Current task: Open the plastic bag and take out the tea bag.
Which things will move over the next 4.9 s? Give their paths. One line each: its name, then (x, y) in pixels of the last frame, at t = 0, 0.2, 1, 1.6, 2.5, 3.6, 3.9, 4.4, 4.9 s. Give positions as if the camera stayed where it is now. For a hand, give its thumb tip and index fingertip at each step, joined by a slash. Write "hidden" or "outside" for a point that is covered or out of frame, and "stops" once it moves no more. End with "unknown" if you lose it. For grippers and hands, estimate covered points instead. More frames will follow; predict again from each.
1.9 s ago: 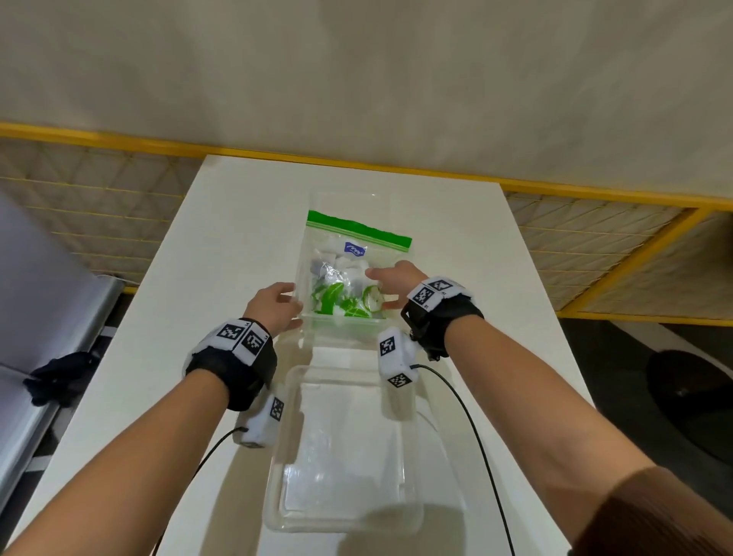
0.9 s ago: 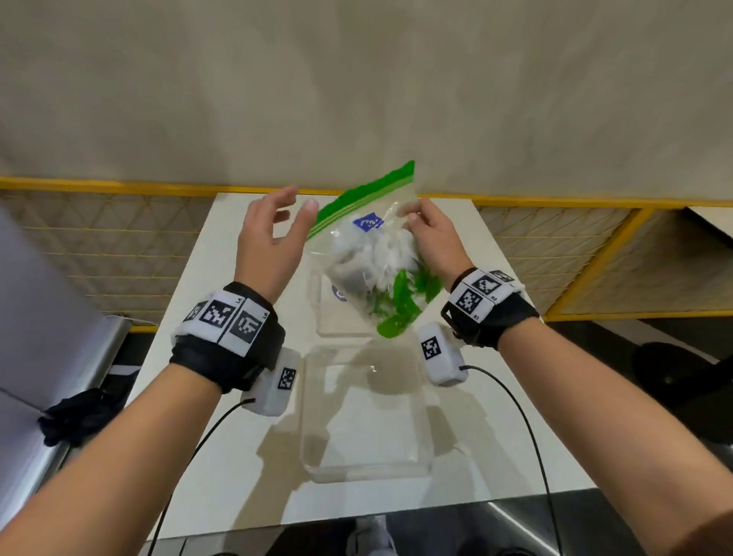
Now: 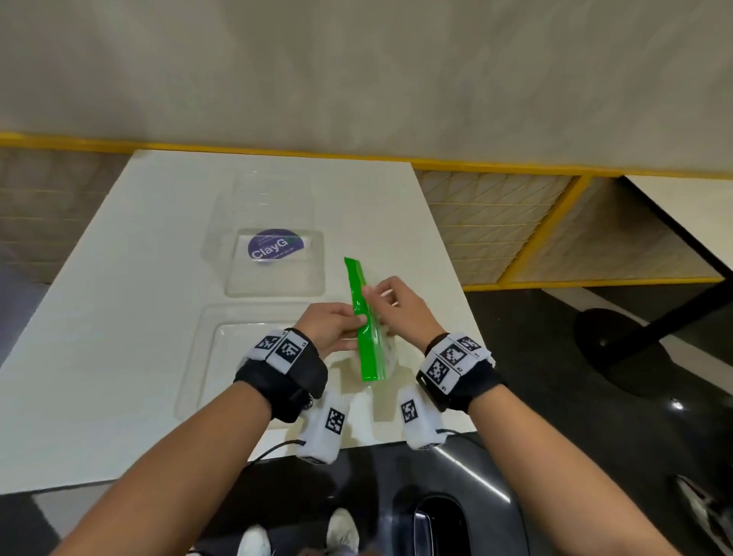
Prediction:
clear zip bag with green seal: (371, 332) (379, 336) (376, 315) (384, 336) (390, 326) (394, 324) (392, 323) (389, 330) (405, 330)
bunch of white tea bags: hidden hidden (367, 307) (382, 352) (386, 323) (392, 320) (388, 320) (383, 326) (404, 300)
left hand: (364, 322)/(363, 321) (373, 319)/(374, 317) (341, 307)/(341, 292) (360, 282)/(363, 301) (363, 315)/(366, 304) (360, 335)/(369, 312) (370, 334)/(367, 306) (373, 336)/(366, 304) (376, 327)/(368, 306)
right hand: (361, 288)/(372, 295) (361, 295)/(373, 300) (408, 280)/(406, 289) (387, 307)/(392, 323) (390, 290)/(406, 277) (422, 312)/(407, 303) (407, 308)/(395, 292) (397, 317)/(383, 314) (416, 296)/(401, 289)

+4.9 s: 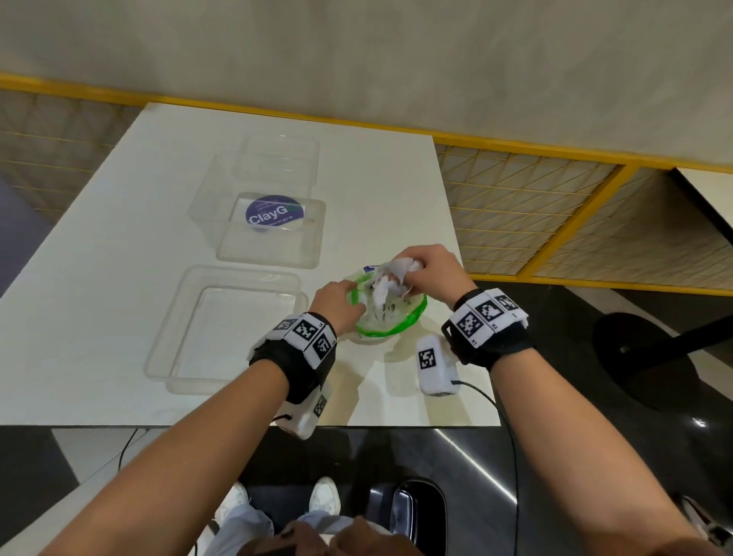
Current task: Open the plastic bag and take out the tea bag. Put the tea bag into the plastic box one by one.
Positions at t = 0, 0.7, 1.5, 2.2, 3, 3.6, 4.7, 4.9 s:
clear zip bag with green seal: (387, 312) (391, 316) (391, 319) (353, 316) stops
bunch of white tea bags: (389, 281) (393, 268) (399, 276) (346, 270) (108, 231) (69, 231) (84, 220) (70, 220)
left hand: (359, 306)/(356, 283) (371, 307)/(343, 256) (369, 314)/(356, 269) (370, 310)/(373, 240) (121, 221)/(140, 202) (95, 217)/(100, 211) (98, 209)/(106, 210) (85, 206)/(94, 204)
right hand: (403, 277)/(389, 268) (410, 272)/(401, 256) (414, 277)/(407, 262) (349, 275)/(334, 261) (150, 214)/(146, 178) (141, 215)/(130, 202) (142, 203)/(140, 183) (158, 204)/(140, 197)

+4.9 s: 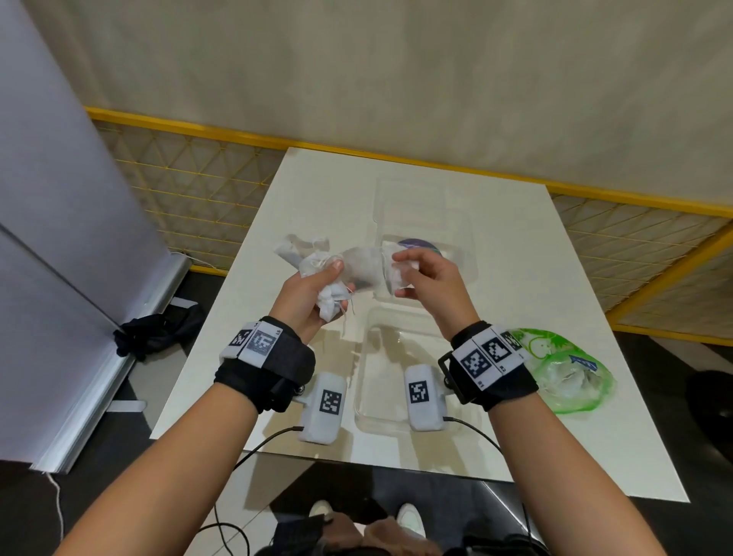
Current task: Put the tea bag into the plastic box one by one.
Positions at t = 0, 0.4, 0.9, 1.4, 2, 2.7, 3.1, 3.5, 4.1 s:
bunch of white tea bags: (329, 275) (329, 270) (319, 281) (361, 301) (372, 307) (413, 293) (437, 301) (455, 299) (481, 320)
left hand: (341, 263)/(344, 261) (342, 257)/(346, 255) (346, 272)/(348, 273) (384, 303)/(391, 298) (405, 331)/(405, 317) (415, 290)/(399, 291) (457, 297)/(435, 296) (451, 293)/(463, 294) (439, 270)/(461, 279)
right hand: (401, 264)/(394, 259) (381, 254)/(369, 262) (405, 251)/(420, 231) (382, 278)/(363, 254) (379, 281)/(375, 279) (446, 291)/(432, 265) (463, 283)/(470, 272) (487, 280)/(496, 256) (517, 331)/(498, 316)

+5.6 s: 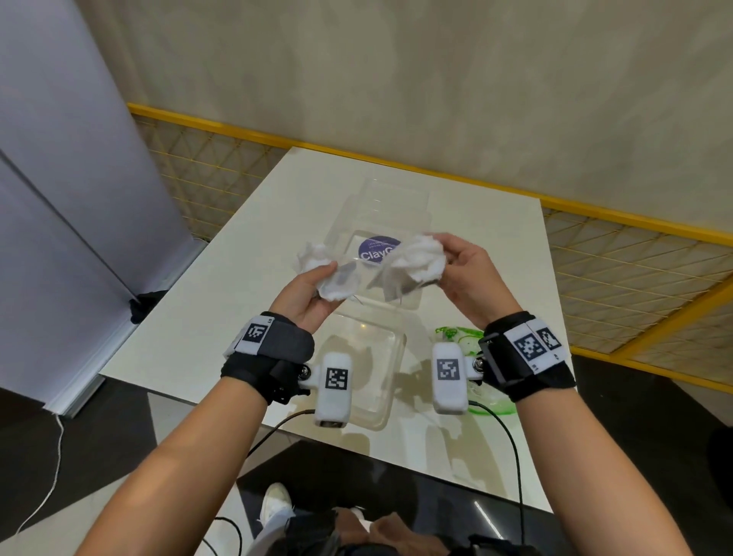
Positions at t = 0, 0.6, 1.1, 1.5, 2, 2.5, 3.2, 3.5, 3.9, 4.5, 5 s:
bunch of white tea bags: (395, 268) (366, 275) (365, 273) (370, 266) (406, 259) (376, 295) (351, 272) (327, 276) (284, 265) (245, 259) (245, 253)
white tea bag: hidden hidden hidden hidden hidden hidden hidden hidden hidden (274, 241) (268, 256)
left hand: (338, 265)/(346, 260) (333, 245)/(350, 250) (354, 248)/(379, 253) (345, 253)/(367, 249) (340, 260)/(338, 243) (324, 250)/(329, 243) (345, 250)/(371, 226) (325, 240)/(343, 239) (297, 253)/(311, 256) (254, 241)/(267, 245) (260, 234)/(273, 234)
right hand: (414, 270)/(411, 239) (395, 275)/(381, 254) (381, 276)/(373, 258) (387, 268)/(382, 255) (422, 269)/(418, 247) (381, 293)/(375, 285) (360, 268)/(345, 260) (342, 261)/(324, 228) (313, 247)/(292, 228) (281, 230)/(283, 224) (264, 245)/(274, 234)

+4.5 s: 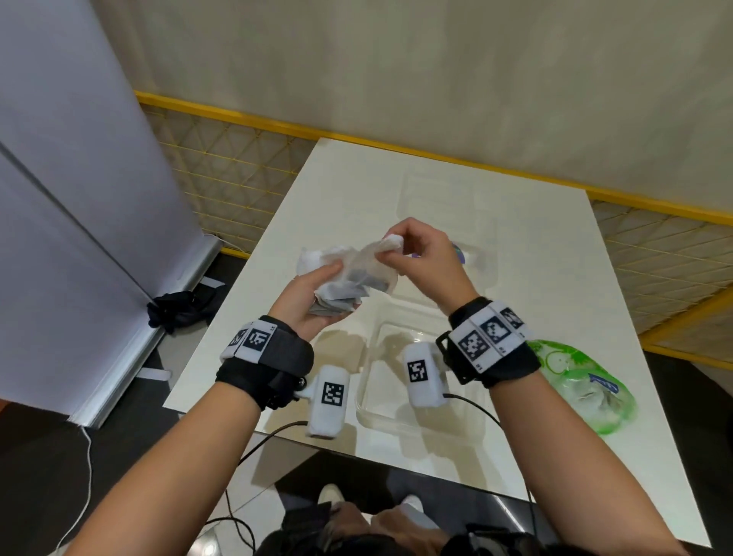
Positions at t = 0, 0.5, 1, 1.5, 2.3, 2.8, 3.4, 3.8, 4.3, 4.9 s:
bunch of white tea bags: (330, 283) (333, 278) (327, 289) (335, 288) (331, 283) (330, 295) (332, 314) (332, 331) (349, 345) (337, 326)
white tea bag: (373, 266) (356, 275) (362, 276) (371, 277) (376, 271) (374, 278) (375, 294) (410, 337) (393, 324) (394, 320)
left hand: (341, 264)/(352, 266) (351, 257)/(360, 254) (353, 283)/(346, 278) (363, 284)/(361, 264) (359, 263)/(357, 265) (355, 271)/(354, 278) (363, 302)/(361, 307) (353, 324)/(343, 332) (371, 355)/(361, 351) (343, 308)/(359, 312)
right hand: (379, 253)/(386, 247) (357, 270)/(373, 258) (371, 272)/(371, 266) (377, 263)/(375, 254) (394, 257)/(386, 254) (386, 273)/(379, 256) (392, 288)/(387, 281) (418, 324)/(422, 325) (396, 310)/(399, 306) (396, 318)/(403, 293)

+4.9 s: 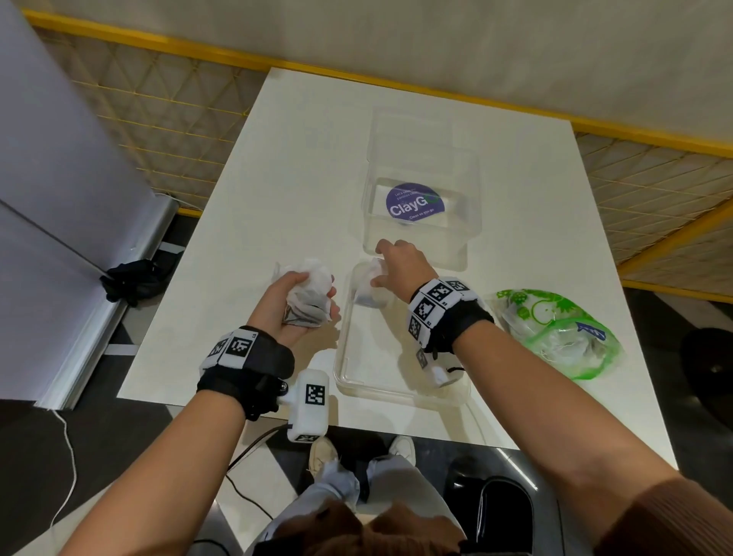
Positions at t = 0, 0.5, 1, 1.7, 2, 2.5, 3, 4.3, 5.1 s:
bunch of white tea bags: (306, 295) (317, 283) (307, 265) (332, 265) (317, 255) (307, 248) (317, 257) (304, 295) (312, 296)
white tea bag: (369, 284) (375, 306) stops
white tea bag: hidden hidden (371, 250) (361, 257) (361, 237) (359, 225) (366, 234) (369, 290) (374, 288)
left hand: (311, 273)/(329, 276) (335, 260)/(343, 263) (330, 238)/(333, 237) (362, 251)/(366, 234) (356, 247)/(349, 222) (331, 226)/(322, 196) (361, 244)/(348, 224) (314, 274)/(318, 271) (321, 278)/(326, 272)
right hand: (373, 279)/(378, 250) (337, 248)/(336, 225) (375, 239)/(367, 213) (353, 239)/(342, 205) (374, 210)/(352, 201) (382, 234)/(367, 197) (382, 232)/(376, 217) (403, 303)/(374, 292) (396, 293)/(404, 266)

